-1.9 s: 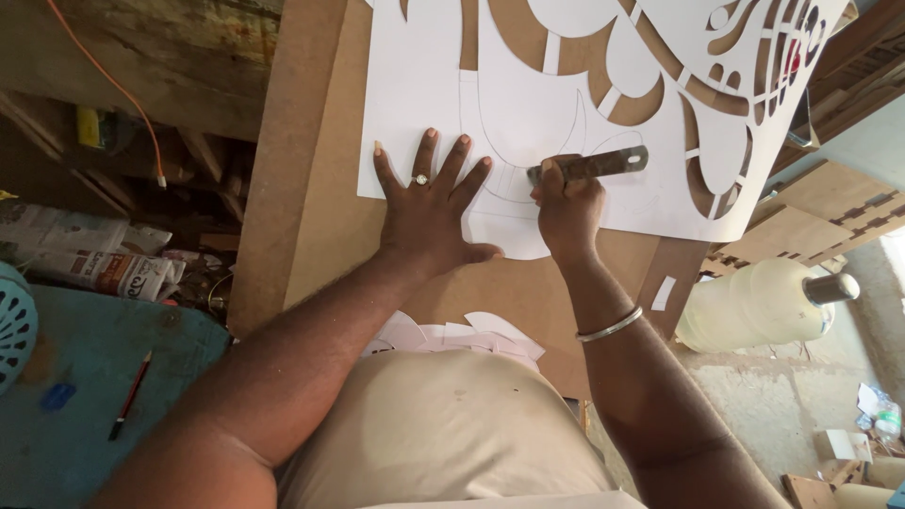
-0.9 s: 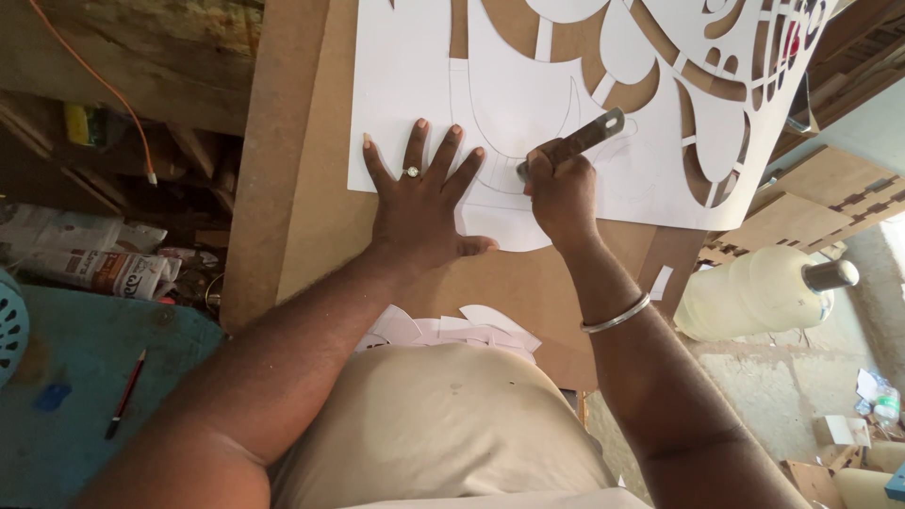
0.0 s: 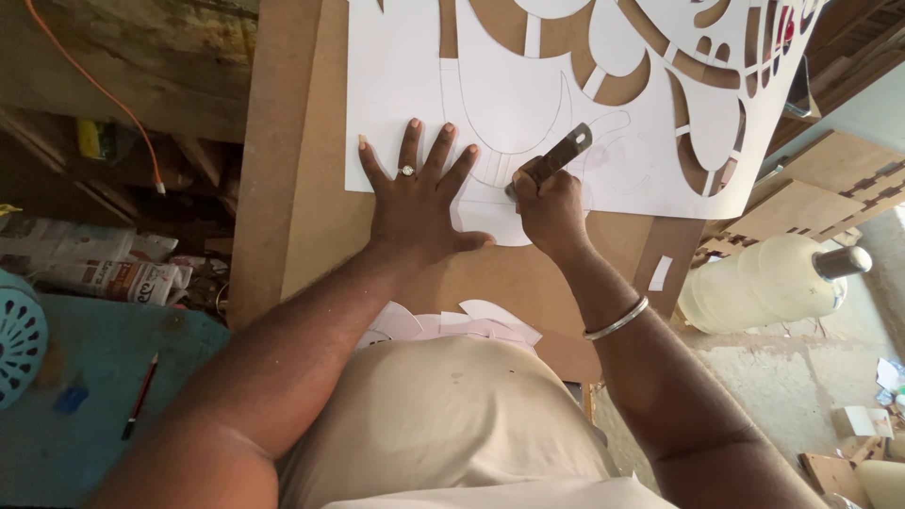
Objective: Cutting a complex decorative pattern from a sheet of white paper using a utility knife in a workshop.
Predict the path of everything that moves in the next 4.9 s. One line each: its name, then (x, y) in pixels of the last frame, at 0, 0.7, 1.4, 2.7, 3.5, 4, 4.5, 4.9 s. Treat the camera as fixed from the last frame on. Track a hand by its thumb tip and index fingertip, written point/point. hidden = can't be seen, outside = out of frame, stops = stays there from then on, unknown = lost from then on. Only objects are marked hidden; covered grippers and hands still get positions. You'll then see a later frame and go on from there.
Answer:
flat metal utility knife: (550, 160) (582, 222) (569, 209) (553, 23) (547, 8) (542, 15) (534, 22) (530, 29)
left hand: (486, 247)/(472, 148) (482, 244)/(481, 156) (446, 198)/(454, 76) (455, 198)/(440, 84) (456, 210)/(438, 87) stops
right hand: (522, 176)/(519, 187) (567, 182)/(565, 161) (555, 176)/(549, 148) (506, 24)/(494, 37) (505, 26)/(494, 42) (499, 35)/(494, 45) (493, 43)/(488, 55) (492, 54)/(487, 63)

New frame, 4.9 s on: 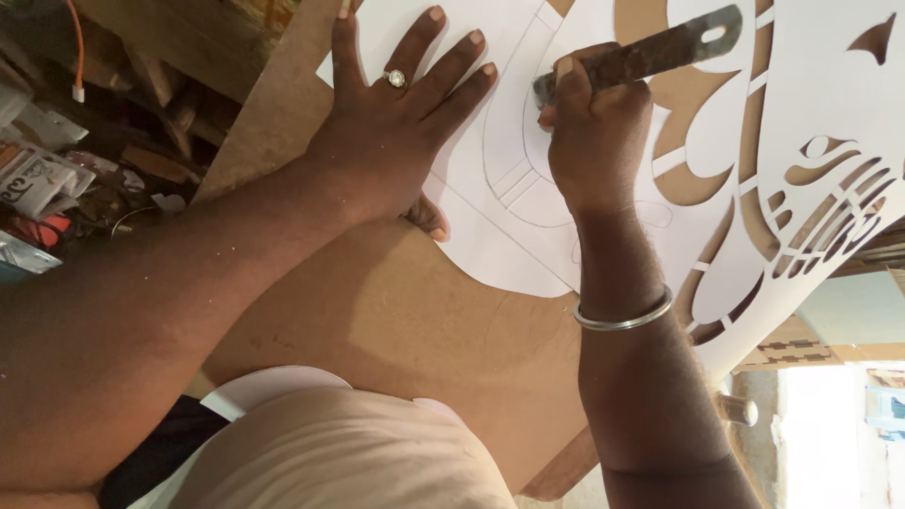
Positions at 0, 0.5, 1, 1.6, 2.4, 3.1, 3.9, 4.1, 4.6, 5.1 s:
flat metal utility knife: (638, 59) (628, 65) (621, 74) (616, 76) (604, 104) (595, 115) (645, 17) (642, 18) outside (618, 19)
right hand: (573, 70)/(560, 79) (571, 84)/(555, 88) (558, 89)/(549, 101) (556, 100)/(545, 111) (546, 129)/(546, 149) (545, 151)/(550, 158) (577, 2)/(556, 23) (577, 3)/(560, 18) outside/(557, 16) (549, 30)/(537, 37)

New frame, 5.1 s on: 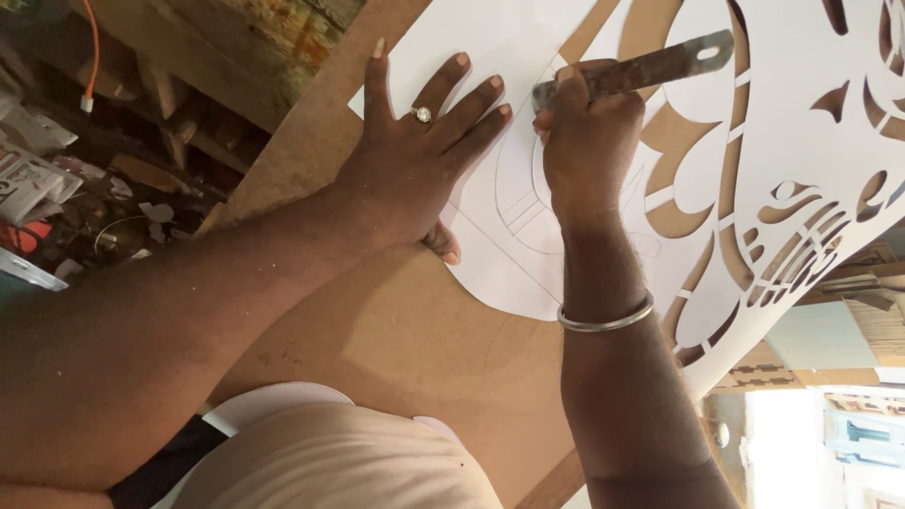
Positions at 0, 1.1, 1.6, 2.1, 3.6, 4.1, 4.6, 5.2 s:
flat metal utility knife: (632, 73) (598, 104) (592, 110) (613, 192) (659, 179) (657, 179) (657, 183) (649, 184)
left hand: (447, 261)/(500, 109) (446, 260)/(496, 106) (444, 259)/(497, 106) (473, 233)/(456, 100) (530, 192)/(553, 130) (530, 192)/(550, 132) stops
right hand: (569, 77)/(556, 81) (540, 112)/(530, 123) (534, 122)/(526, 131) (567, 164)/(565, 157) (608, 156)/(592, 159) (602, 162)/(587, 162) (601, 165)/(588, 164) (590, 172)/(577, 171)

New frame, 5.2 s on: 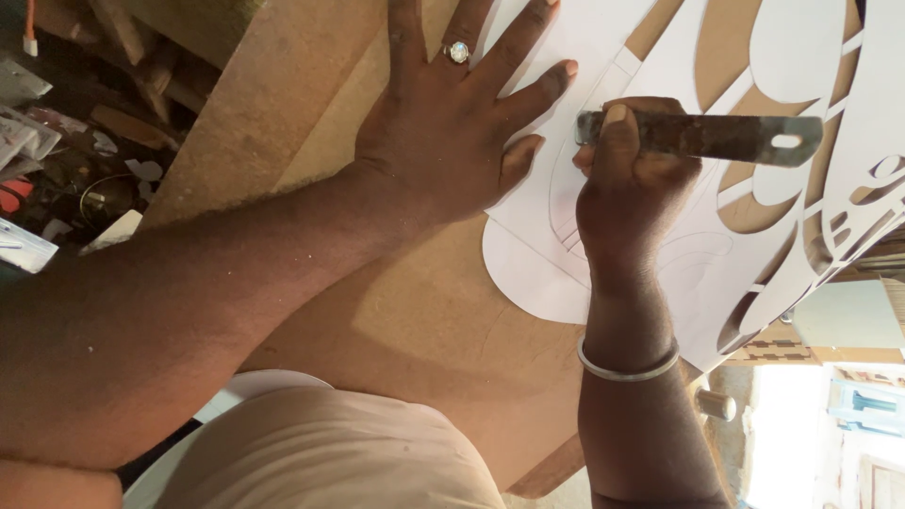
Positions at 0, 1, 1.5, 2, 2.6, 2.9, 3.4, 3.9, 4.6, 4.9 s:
flat metal utility knife: (699, 136) (682, 142) (674, 151) (671, 155) (667, 161) (661, 166) (655, 171) (651, 173) (641, 180) (637, 183)
left hand: (535, 145)/(566, 62) (533, 139)/(562, 57) (532, 134)/(562, 54) (534, 128)/(563, 45) (534, 128)/(565, 46) (531, 125)/(563, 43) (530, 125)/(560, 44) (526, 127)/(559, 42) (525, 124)/(552, 34) (527, 123)/(553, 30)
right hand: (621, 119)/(604, 118) (606, 131)/(593, 131) (599, 139)/(586, 143) (596, 144)/(582, 150) (592, 153)/(580, 158) (584, 158)/(575, 164) (582, 165)/(572, 172) (578, 170)/(570, 176) (567, 185)/(563, 197) (568, 192)/(565, 208)

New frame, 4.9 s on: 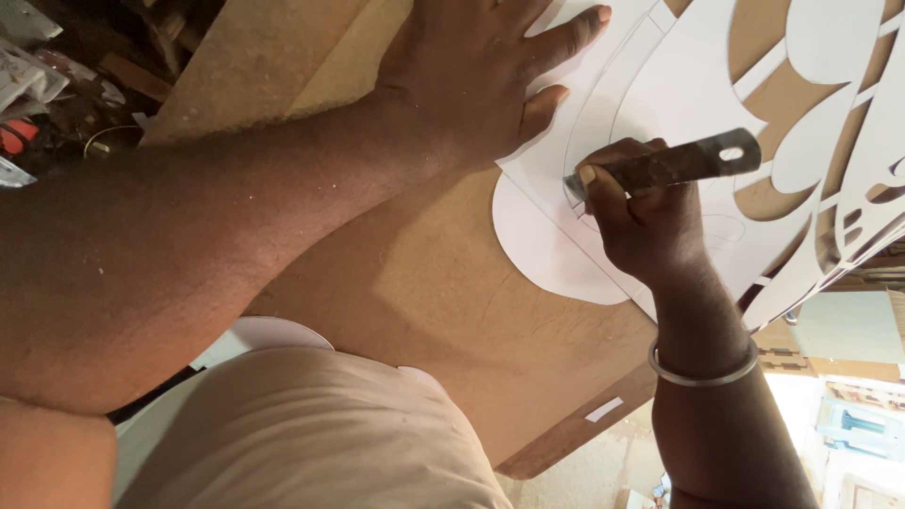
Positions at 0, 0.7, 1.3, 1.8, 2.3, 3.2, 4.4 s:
flat metal utility knife: (662, 167) (655, 184) (647, 192) (726, 207) (701, 296) (673, 258) (670, 269)
left hand: (556, 98)/(591, 3) (560, 97)/(594, 6) (557, 95)/(591, 3) (558, 94)/(592, 1) (563, 110)/(605, 19) (552, 183)/(586, 121) (574, 211)/(617, 161)
right hand: (590, 172)/(586, 188) (590, 193)/(589, 204) (588, 206)/(583, 209) (638, 195)/(634, 195) (637, 260)/(632, 259) (628, 219)/(622, 214) (618, 227)/(616, 213)

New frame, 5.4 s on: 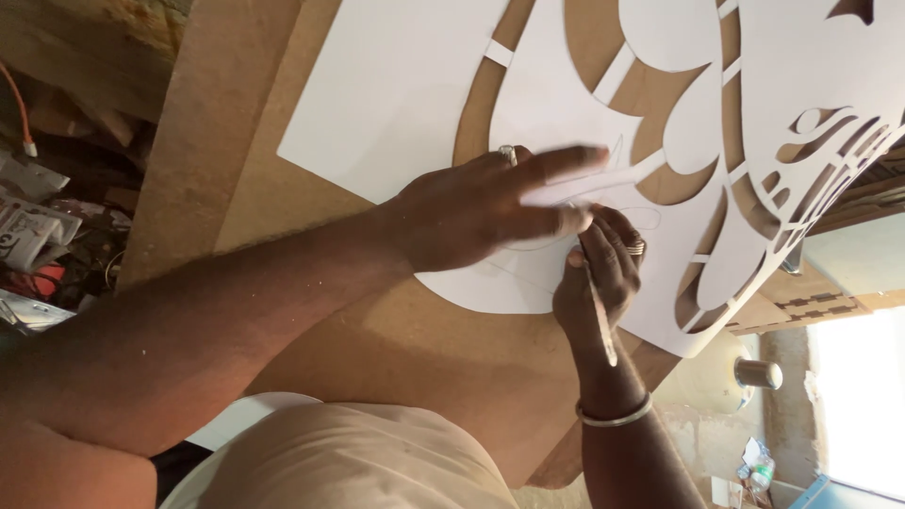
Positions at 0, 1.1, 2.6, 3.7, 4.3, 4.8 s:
flat metal utility knife: (595, 300) (609, 290) (518, 186) (491, 189) (493, 190) (535, 201)
curved white paper strip: (566, 188) (404, 388) (399, 377) stops
left hand: (553, 229)/(598, 183) (438, 325)/(453, 297) (424, 291)/(424, 237) stops
right hand: (578, 245)/(580, 214) (585, 238)/(585, 210) (472, 199)/(472, 196) (456, 207)/(459, 212) (462, 211)/(462, 214) (487, 207)/(482, 207)

